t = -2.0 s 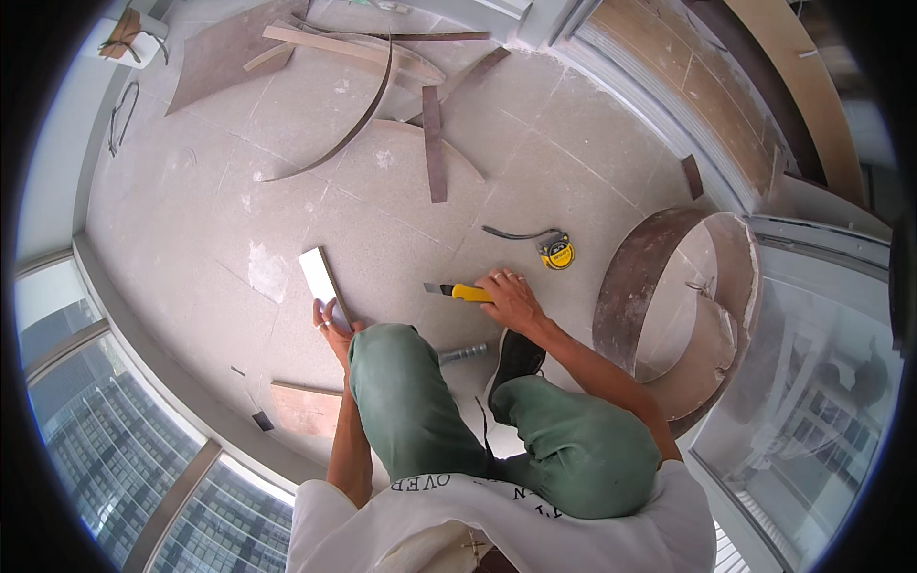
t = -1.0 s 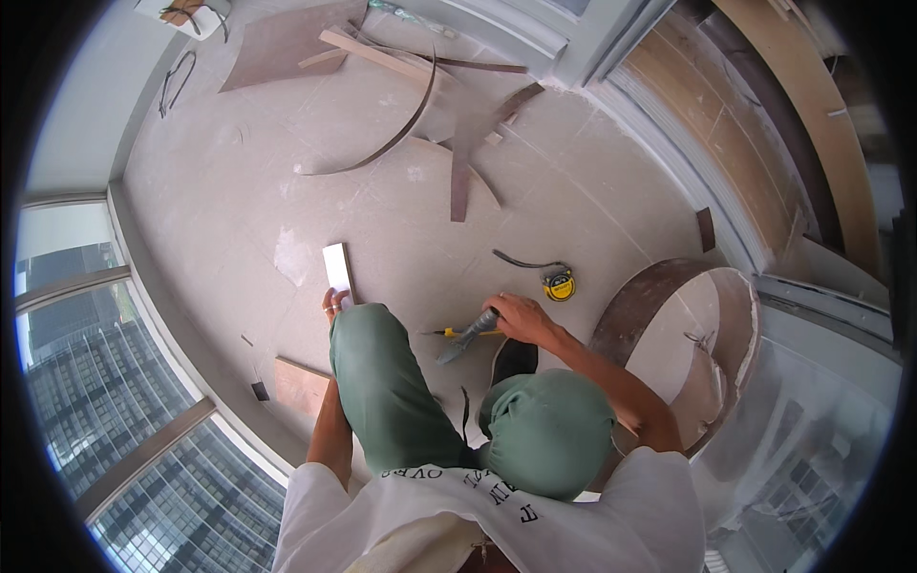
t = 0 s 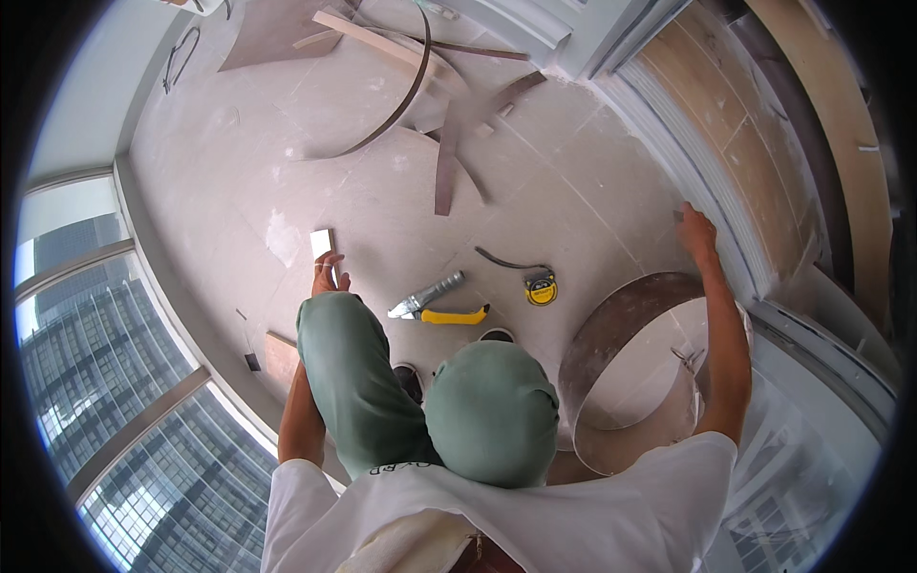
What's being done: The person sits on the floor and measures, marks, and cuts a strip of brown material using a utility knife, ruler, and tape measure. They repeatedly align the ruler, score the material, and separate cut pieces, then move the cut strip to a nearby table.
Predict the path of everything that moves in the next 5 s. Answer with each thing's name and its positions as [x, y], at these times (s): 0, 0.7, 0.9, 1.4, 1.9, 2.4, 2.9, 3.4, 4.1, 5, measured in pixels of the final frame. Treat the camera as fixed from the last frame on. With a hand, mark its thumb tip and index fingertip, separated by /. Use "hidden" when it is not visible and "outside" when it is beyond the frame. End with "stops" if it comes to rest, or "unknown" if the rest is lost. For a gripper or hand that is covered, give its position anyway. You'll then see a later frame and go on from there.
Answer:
small brown laminate offcut: [679, 216] [481, 283] [481, 283] [481, 283] [481, 283] [481, 283] hidden hidden hidden hidden
pair of long brown laminate strips: [470, 49] [470, 49] [470, 49] [477, 56] [482, 12] hidden hidden hidden hidden hidden
left hand: [343, 277]/[340, 257] [349, 288]/[336, 270] [357, 294]/[344, 275] [366, 308]/[346, 275] [352, 290]/[344, 263] unknown
right hand: [684, 223]/[685, 213] [482, 103]/[490, 89] [483, 88]/[491, 72] [493, 68]/[496, 54] outside/[590, 8] unknown

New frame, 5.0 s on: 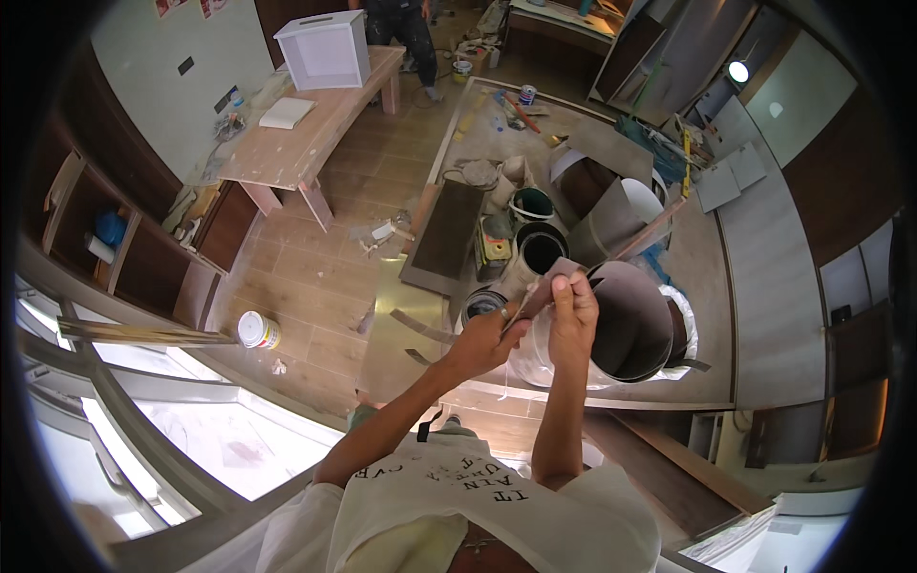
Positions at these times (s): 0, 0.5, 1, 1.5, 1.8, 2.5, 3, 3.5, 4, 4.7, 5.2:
pair of long brown laminate strips: [494, 324] [386, 274] [351, 186] [332, 190] [284, 165] [264, 142] [288, 164] [294, 157] [280, 162] stops
dark brown rectangular laminate sheet: [444, 233] [444, 233] [444, 233] [444, 233] [444, 233] [444, 233] [444, 233] [444, 233] [444, 233] [449, 215] [449, 199]
left hand: [528, 328]/[523, 318] [445, 279]/[450, 283] [345, 184]/[382, 192] [328, 183]/[349, 186] [281, 153]/[302, 158] [270, 137]/[273, 144] [294, 160]/[295, 161] [294, 154]/[297, 148] [333, 211]/[340, 206] [355, 270]/[362, 270] [396, 272]/[407, 262]
right hand: [561, 280]/[553, 285] [456, 252]/[465, 243] [362, 239]/[368, 241] [329, 224]/[329, 232] [282, 203]/[283, 212] [321, 250]/[327, 252] [290, 322]/[291, 327] [308, 313]/[315, 319] [396, 322]/[403, 330] [422, 252]/[433, 259] [397, 391]/[405, 409]

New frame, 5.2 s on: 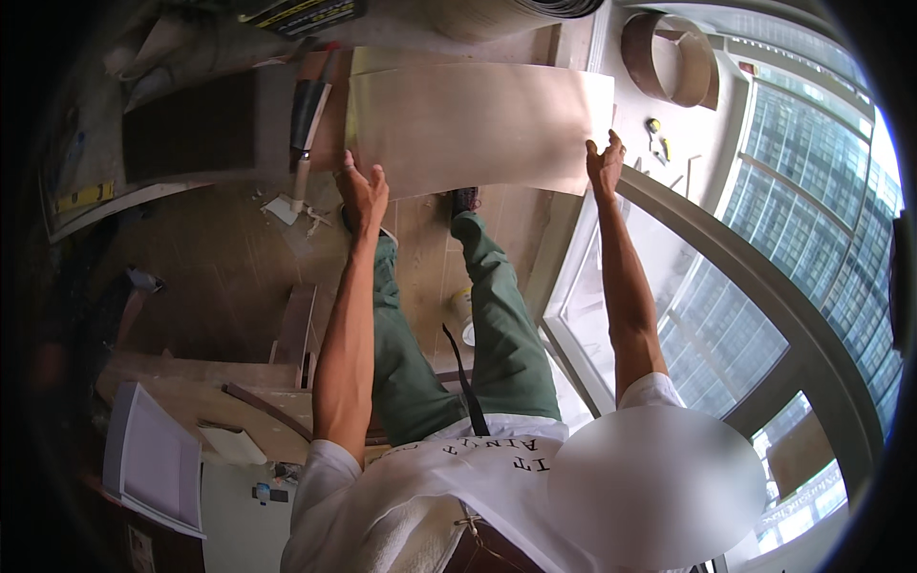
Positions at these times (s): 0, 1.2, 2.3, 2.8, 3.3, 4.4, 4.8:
large glossy metallic-faced panel: [480, 126] [477, 146] [463, 127] [457, 124] [465, 120] [497, 143] [508, 148]
left hand: [375, 166]/[347, 152] [356, 116]/[325, 100] [365, 181]/[343, 157] [364, 166]/[343, 143] [353, 163]/[334, 146] [327, 163]/[307, 150] [340, 170]/[328, 158]
right hand: [580, 139]/[604, 130] [577, 172]/[581, 172] [578, 171]/[587, 159] [584, 177]/[595, 167] [586, 165]/[589, 155] [580, 180]/[583, 173] [586, 185]/[591, 178]

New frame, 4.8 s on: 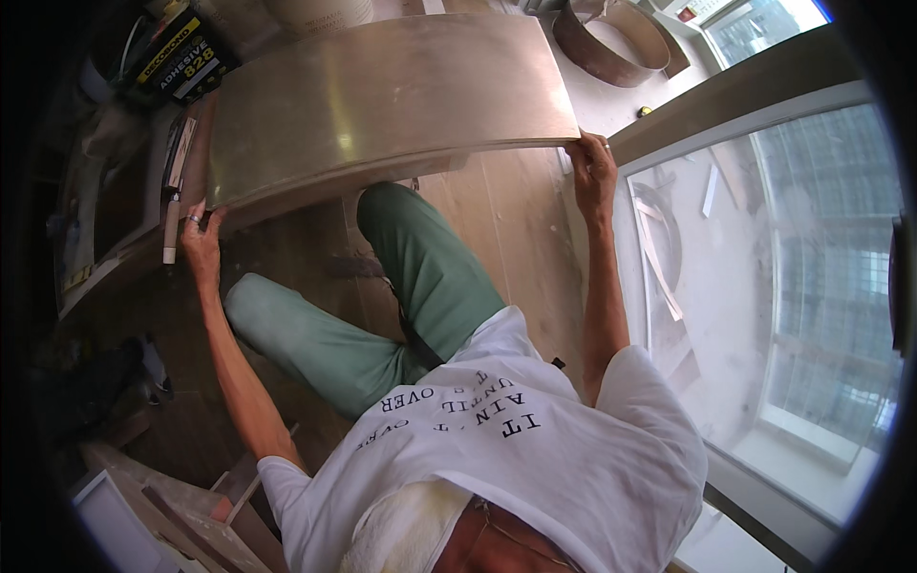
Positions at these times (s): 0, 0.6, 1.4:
large glossy metallic-faced panel: [390, 95] [393, 96] [362, 103]

